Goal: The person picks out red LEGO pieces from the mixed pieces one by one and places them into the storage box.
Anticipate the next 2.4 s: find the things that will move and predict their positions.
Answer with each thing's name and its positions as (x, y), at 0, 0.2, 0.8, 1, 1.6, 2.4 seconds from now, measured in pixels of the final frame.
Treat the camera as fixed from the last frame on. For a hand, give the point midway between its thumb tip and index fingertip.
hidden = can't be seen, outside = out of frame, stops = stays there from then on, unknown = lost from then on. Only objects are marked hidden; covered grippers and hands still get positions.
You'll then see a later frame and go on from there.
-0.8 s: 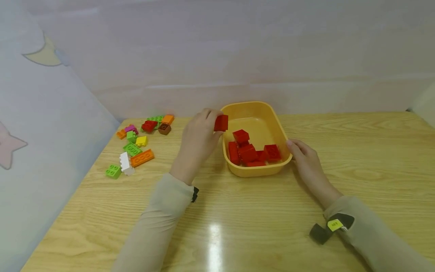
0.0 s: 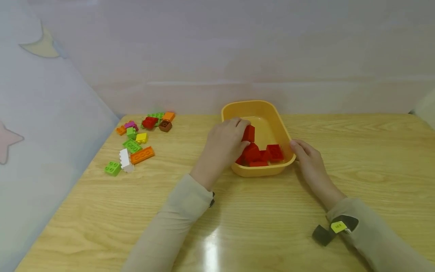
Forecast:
red square LEGO brick: (249, 134) (249, 136) (249, 138) (247, 138) (243, 138) (239, 139)
left hand: (254, 134) (253, 136) (254, 138) (254, 138) (248, 128) (216, 111)

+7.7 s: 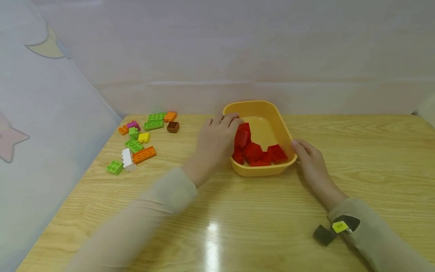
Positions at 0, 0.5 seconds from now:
left hand: (241, 126) (270, 142)

